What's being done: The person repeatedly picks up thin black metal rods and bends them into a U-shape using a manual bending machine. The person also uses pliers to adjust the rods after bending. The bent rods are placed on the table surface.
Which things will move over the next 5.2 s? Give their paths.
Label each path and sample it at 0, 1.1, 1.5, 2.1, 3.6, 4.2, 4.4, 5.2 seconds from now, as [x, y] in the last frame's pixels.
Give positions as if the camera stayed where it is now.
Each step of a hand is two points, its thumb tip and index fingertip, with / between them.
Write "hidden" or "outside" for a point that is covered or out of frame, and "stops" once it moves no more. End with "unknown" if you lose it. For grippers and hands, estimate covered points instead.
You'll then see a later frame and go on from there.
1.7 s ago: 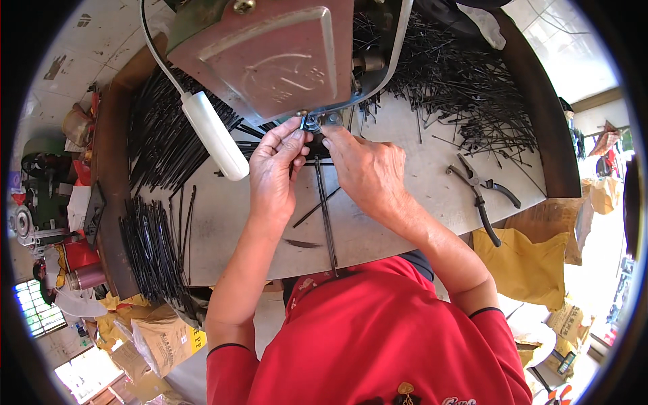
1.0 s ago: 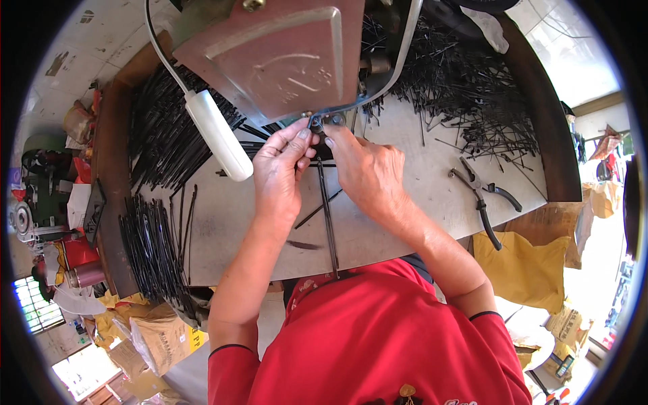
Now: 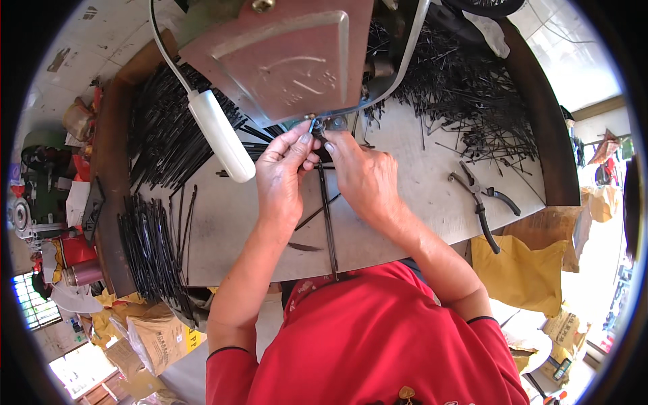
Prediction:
long black metal rib: [326, 205] [328, 221] [303, 219] [305, 187] [304, 194] [323, 195] [321, 197] [312, 124]
short black rod with wire link: [321, 139] [383, 154] [375, 197] [340, 155] [337, 155] [332, 152] hidden hidden
left hand: [308, 138]/[309, 127] [334, 168]/[315, 161] [313, 169]/[304, 153] [309, 137]/[304, 124] [311, 135]/[310, 125] [318, 163]/[315, 155] [321, 181]/[316, 165] [279, 137]/[273, 135]
right hand: [339, 154]/[339, 141] [380, 164]/[379, 169] [377, 198]/[379, 194] [336, 137]/[330, 144] [328, 137]/[327, 144] [325, 139]/[324, 145] [316, 156]/[317, 149] [371, 117]/[359, 120]

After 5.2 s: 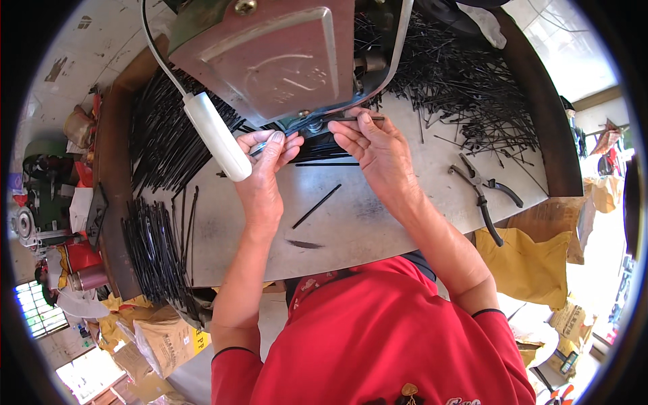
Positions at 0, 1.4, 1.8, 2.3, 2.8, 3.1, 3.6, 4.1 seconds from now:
long black metal rib: [309, 122] [309, 115] [321, 110] [271, 193] [306, 190] stops
long thin black wire rod: hidden hidden hidden hidden [364, 191] [350, 195] [351, 195] [361, 191]
left hand: [277, 135]/[270, 134] [274, 128]/[268, 125] [254, 127]/[255, 122] [238, 131]/[247, 126] [304, 132]/[302, 129] [309, 128]/[308, 124] [306, 128]/[306, 124] [308, 134]/[304, 137]
right hand: [368, 112]/[356, 115] [366, 96]/[352, 105] [364, 102]/[350, 107] [484, 150]/[480, 142] [335, 139]/[336, 140] [326, 126]/[323, 132] [324, 126]/[319, 133] [324, 130]/[322, 138]

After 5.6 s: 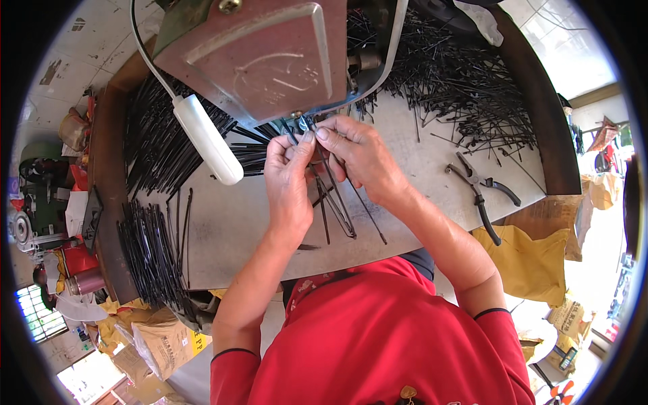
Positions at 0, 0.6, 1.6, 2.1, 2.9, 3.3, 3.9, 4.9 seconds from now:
black-handled pliers: [476, 184] [476, 184] [476, 184] [464, 186] [359, 202] [357, 204] [358, 203] [381, 203]
long black metal rib: [319, 187] [311, 193] [225, 241] [192, 239] stops
short black metal rod: [318, 201] [318, 201] [318, 201] [325, 197] [321, 169] [321, 171] [322, 171] [332, 180]
left hand: [307, 136]/[301, 140] [306, 135]/[294, 142] [216, 187]/[206, 184] [313, 202]/[309, 193] [316, 175]/[310, 172] [319, 174]/[312, 171] [321, 174]/[313, 171] [332, 178]/[325, 177]
right hand: [324, 134]/[316, 142] [325, 137]/[315, 142] [385, 182]/[381, 160] [464, 213]/[486, 187] [381, 235]/[371, 235] [378, 236]/[367, 234] [382, 232]/[367, 228] [402, 233]/[402, 207]

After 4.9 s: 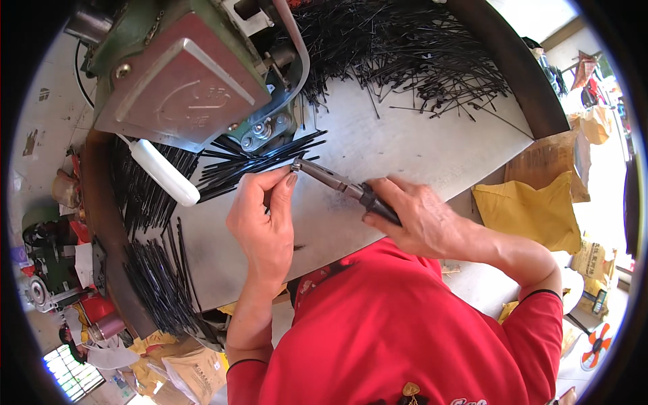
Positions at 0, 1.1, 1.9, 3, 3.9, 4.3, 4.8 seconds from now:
black-handled pliers: [350, 189] [476, 135] stops
small silver nippers: hidden hidden [314, 188] [320, 163] hidden hidden hidden
short black metal rod: [283, 179] hidden [289, 179] [298, 165] [255, 147] [239, 141] [247, 140]
short thin black wire: hidden hidden hidden hidden hidden [326, 129] [296, 140]
left hand: [291, 177]/[285, 177] [208, 132]/[206, 133] [285, 180]/[299, 165] [296, 172]/[299, 156] [211, 136]/[213, 137] [246, 141]/[241, 130] [256, 142]/[254, 129]
right hand: [379, 214]/[373, 188] [454, 162]/[454, 136] [331, 211]/[341, 207] [331, 181]/[339, 179] [330, 110]/[344, 109] [345, 140]/[344, 136] [317, 147]/[316, 139]

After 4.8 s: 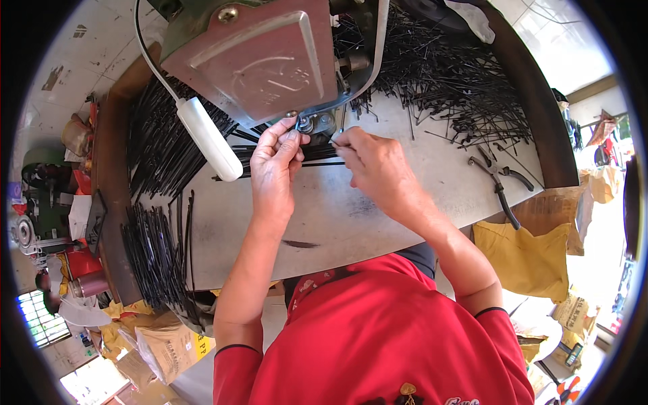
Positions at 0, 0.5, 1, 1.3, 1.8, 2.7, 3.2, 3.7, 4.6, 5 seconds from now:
short thin black wire: [334, 142] [311, 132] [310, 135] [309, 139] [311, 136] [310, 133] [310, 130] [309, 137] [305, 140] [312, 134]
right hand: [353, 153]/[353, 145] [323, 143]/[325, 133] [329, 147]/[328, 140] [322, 152]/[327, 148] [325, 148]/[326, 141] [325, 151]/[326, 142] [328, 150]/[330, 140] [327, 153]/[328, 144] [316, 151]/[318, 153] [321, 143]/[323, 142]

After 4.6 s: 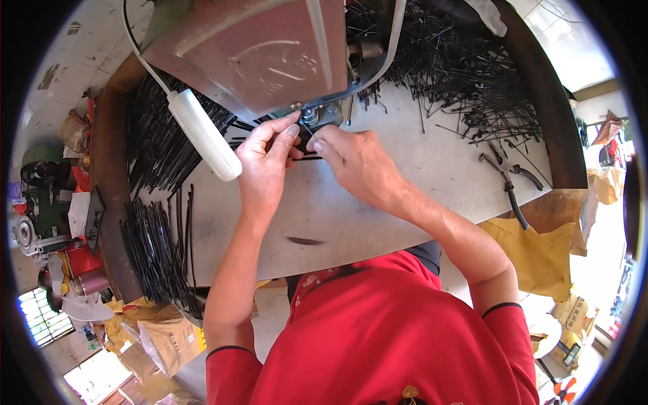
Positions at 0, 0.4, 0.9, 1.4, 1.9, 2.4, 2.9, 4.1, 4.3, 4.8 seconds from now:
short black metal rod: [296, 122] [297, 121] [299, 122] [300, 123] [300, 123] [302, 123] [305, 130] [369, 200] [358, 170] [334, 144]
short thin black wire: [310, 133] [317, 126] [315, 127] [317, 128] [316, 125] [313, 128] [317, 140] hidden hidden [316, 120]
long black metal rib: hidden hidden hidden hidden hidden hidden hidden hidden [191, 208] [299, 181]
left hand: [293, 130]/[295, 117] [295, 129]/[295, 116] [301, 132]/[299, 116] [300, 133]/[301, 117] [299, 132]/[300, 116] [297, 131]/[299, 117] [304, 138]/[302, 128] [209, 139]/[205, 135] [232, 124]/[225, 112] [301, 129]/[297, 114]
right hand: [322, 144]/[324, 146] [327, 136]/[328, 135] [326, 137]/[329, 136] [325, 139]/[330, 140] [326, 139]/[333, 139] [322, 132]/[315, 144] [330, 145]/[324, 151] [359, 201]/[354, 188] [348, 155]/[343, 158] [327, 130]/[321, 132]

